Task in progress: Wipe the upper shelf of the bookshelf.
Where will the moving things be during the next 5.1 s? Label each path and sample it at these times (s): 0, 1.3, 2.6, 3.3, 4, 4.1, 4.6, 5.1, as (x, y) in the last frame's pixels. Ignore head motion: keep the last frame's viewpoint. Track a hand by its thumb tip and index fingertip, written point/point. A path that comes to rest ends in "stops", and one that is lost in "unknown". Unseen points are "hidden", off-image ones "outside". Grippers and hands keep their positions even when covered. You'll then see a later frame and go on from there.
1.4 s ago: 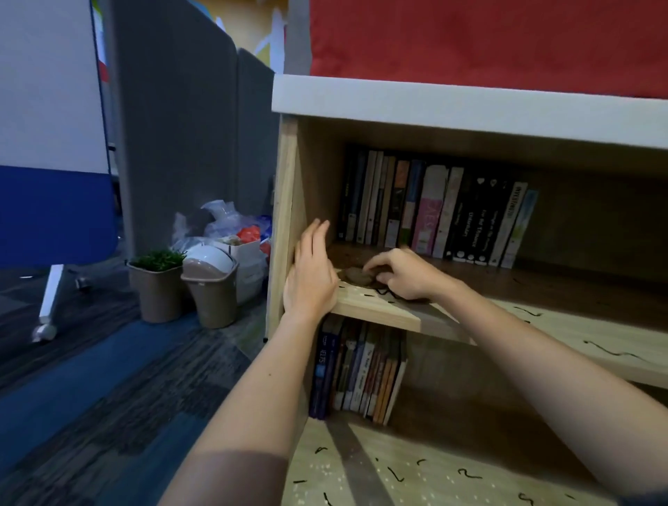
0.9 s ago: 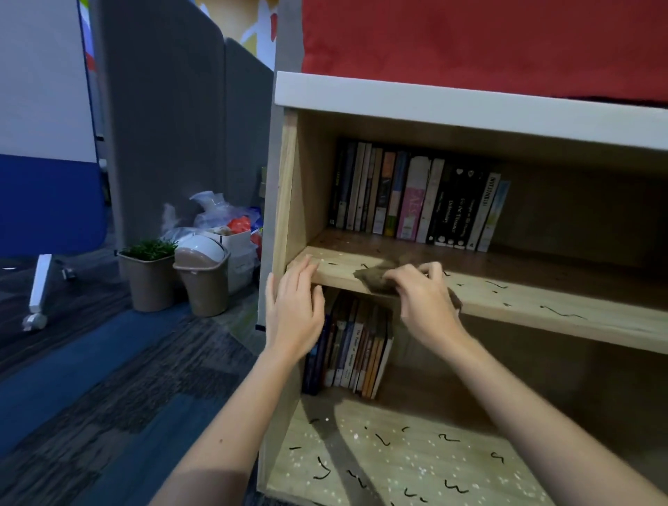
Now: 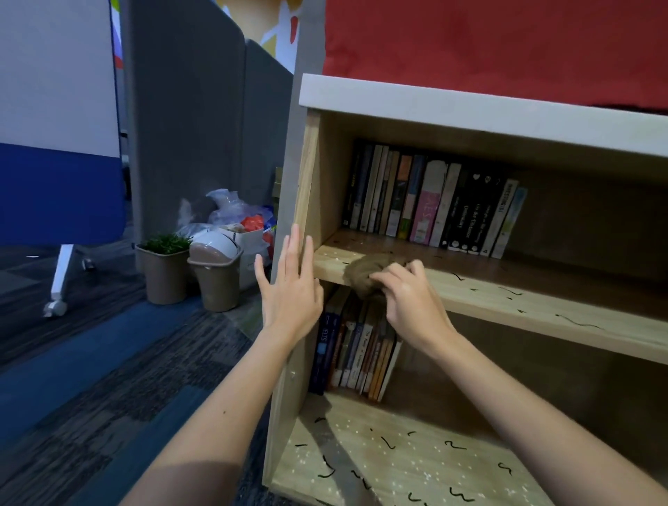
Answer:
brown cleaning cloth: (365, 274) (336, 247) (433, 292) (396, 216) (358, 221) (349, 232) (392, 235) (422, 289)
left hand: (316, 277)/(306, 234) (300, 260)/(281, 212) (369, 256)/(366, 231) (354, 224)/(341, 206) (344, 219)/(337, 199) (345, 219)/(337, 199) (344, 221)/(339, 202) (352, 223)/(348, 206)
right hand: (387, 287)/(372, 268) (357, 238)/(340, 230) (448, 323)/(432, 300) (408, 220)/(406, 215) (372, 214)/(359, 214) (361, 230)/(346, 227) (409, 227)/(388, 225) (451, 283)/(425, 285)

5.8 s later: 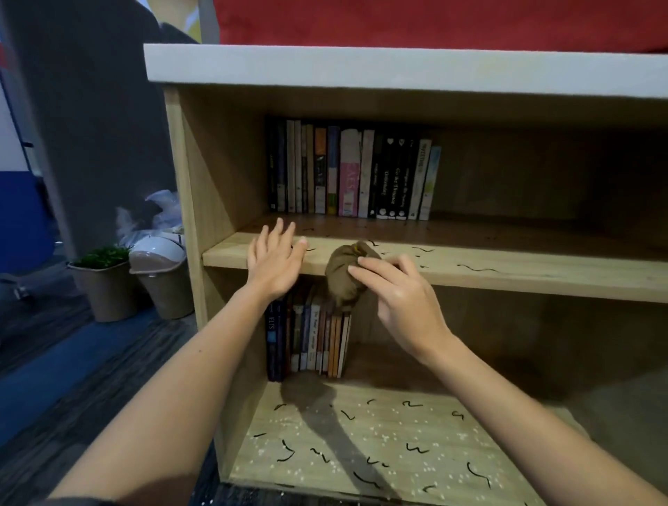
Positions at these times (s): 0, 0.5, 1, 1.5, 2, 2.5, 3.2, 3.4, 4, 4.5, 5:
brown cleaning cloth: (348, 270) (372, 261) (351, 293) (328, 276) (317, 185) (262, 233) (392, 262) (389, 314) (478, 313) outside outside
left hand: (302, 238)/(295, 222) (306, 241)/(300, 221) (304, 239)/(300, 220) (282, 221)/(287, 210) (231, 196)/(225, 176) (227, 197)/(222, 175) (346, 255)/(349, 228) (346, 257)/(350, 231) (434, 245)/(430, 226) (640, 233)/(643, 226) (650, 249)/(640, 245)
right hand: (383, 292)/(357, 266) (395, 261)/(376, 240) (384, 293)/(359, 272) (367, 306)/(346, 280) (340, 176)/(321, 166) (280, 222)/(258, 227) (403, 292)/(385, 274) (417, 321)/(399, 300) (510, 322)/(488, 301) outside outside

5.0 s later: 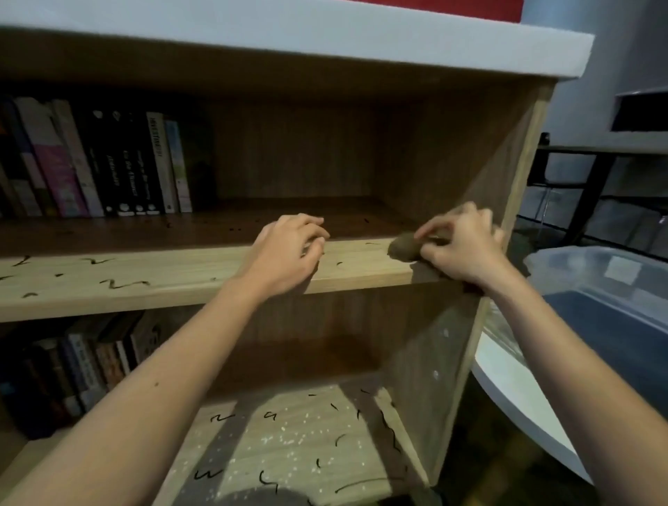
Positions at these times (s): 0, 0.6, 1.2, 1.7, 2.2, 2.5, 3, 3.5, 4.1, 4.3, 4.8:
brown cleaning cloth: (410, 248) (393, 252) (421, 250) (438, 251) (414, 237) (423, 243) (401, 225) (389, 243) (371, 245) (362, 245) (377, 237)
left hand: (325, 234)/(331, 228) (370, 237)/(370, 220) (341, 211)/(354, 205) (394, 251)/(391, 244) (403, 257)/(392, 249) (403, 257)/(391, 251) (371, 224)/(375, 209) (321, 237)/(331, 234) (346, 260)/(333, 251) stops
right hand: (423, 238)/(414, 230) (395, 249)/(395, 248) (427, 246)/(436, 255) (439, 250)/(451, 251) (422, 236)/(426, 235) (429, 238)/(435, 237) (408, 224)/(412, 219) (398, 239)/(388, 237) (391, 236)/(368, 233) (378, 241)/(360, 235) (386, 235)/(374, 232)

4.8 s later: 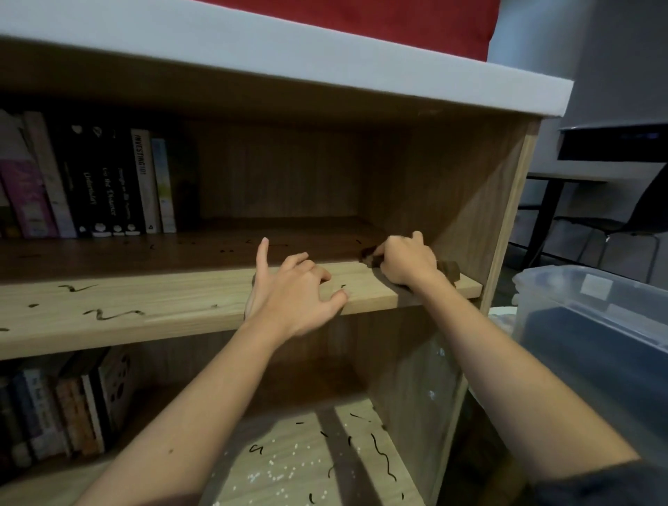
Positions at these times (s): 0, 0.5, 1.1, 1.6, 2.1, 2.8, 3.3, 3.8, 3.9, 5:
brown cleaning cloth: (375, 258) (382, 268) (358, 290) (359, 274) (343, 291) (384, 277) (398, 232) (385, 293) (403, 234) (391, 280)
left hand: (349, 281)/(332, 273) (347, 279)/(332, 267) (342, 289)/(330, 274) (314, 257)/(325, 259) (310, 252)/(324, 254) (315, 261)/(333, 260) (323, 266)/(334, 267) (329, 263)/(334, 265) (331, 265)/(335, 265) (409, 250)/(379, 242)
right hand: (384, 256)/(370, 253) (399, 259)/(374, 261) (374, 277)/(345, 277) (378, 265)/(351, 266) (365, 280)/(333, 276) (403, 277)/(384, 259) (414, 230)/(399, 213) (424, 283)/(396, 274) (423, 246)/(405, 233) (420, 256)/(407, 247)

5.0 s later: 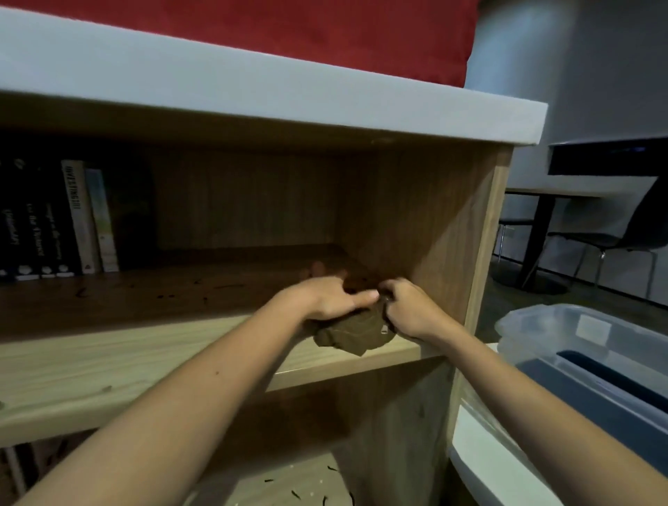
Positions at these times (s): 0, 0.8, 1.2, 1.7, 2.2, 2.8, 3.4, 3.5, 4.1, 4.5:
brown cleaning cloth: (357, 327) (312, 289) (321, 284) (339, 283) (351, 279) (342, 290) (353, 277) (351, 284) (322, 331) (272, 346)
left hand: (373, 294)/(345, 281) (307, 283)/(330, 284) (323, 282)/(339, 283) (343, 279)/(350, 282) (355, 280)/(367, 278) (331, 285)/(360, 285) (351, 276)/(363, 273) (349, 281)/(370, 279) (308, 306)/(309, 276) (188, 300)/(204, 293)
right hand: (389, 299)/(377, 287) (371, 295)/(369, 291) (371, 297)/(369, 290) (381, 302)/(375, 296) (378, 298)/(375, 289) (379, 299)/(375, 292) (378, 300)/(375, 293) (380, 301)/(376, 294) (353, 276)/(336, 281) (281, 333)/(273, 333)

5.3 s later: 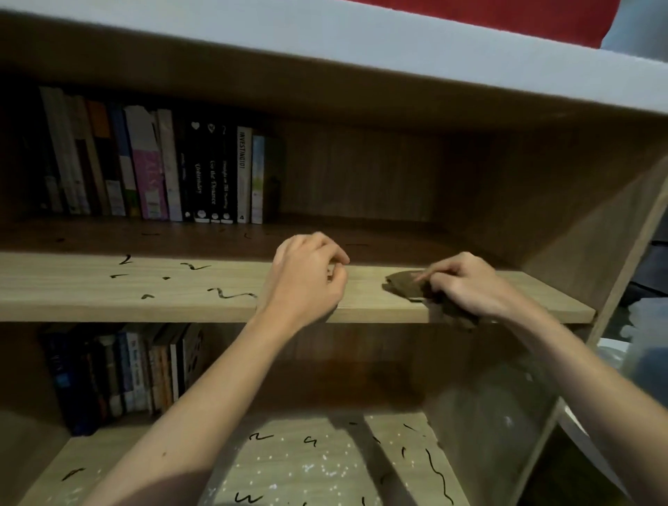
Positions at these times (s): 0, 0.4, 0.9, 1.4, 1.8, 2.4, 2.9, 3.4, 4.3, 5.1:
brown cleaning cloth: (411, 286) (410, 284) (374, 299) (329, 287) (305, 295) (333, 292) (374, 291) (350, 303) (359, 251) (357, 246)
left hand: (343, 257)/(349, 255) (334, 260)/(351, 277) (323, 252)/(339, 250) (327, 313)/(315, 273) (321, 314)/(311, 275) (320, 310)/(314, 273) (322, 313)/(314, 273) (329, 305)/(311, 281) (339, 264)/(312, 263) (337, 277)/(308, 261)
right hand: (425, 273)/(406, 284) (421, 271)/(404, 278) (386, 287)/(366, 294) (340, 275)/(322, 276) (330, 288)/(299, 288) (357, 283)/(331, 281) (390, 276)/(366, 280) (372, 288)/(346, 290) (365, 246)/(348, 247) (364, 240)/(345, 240)

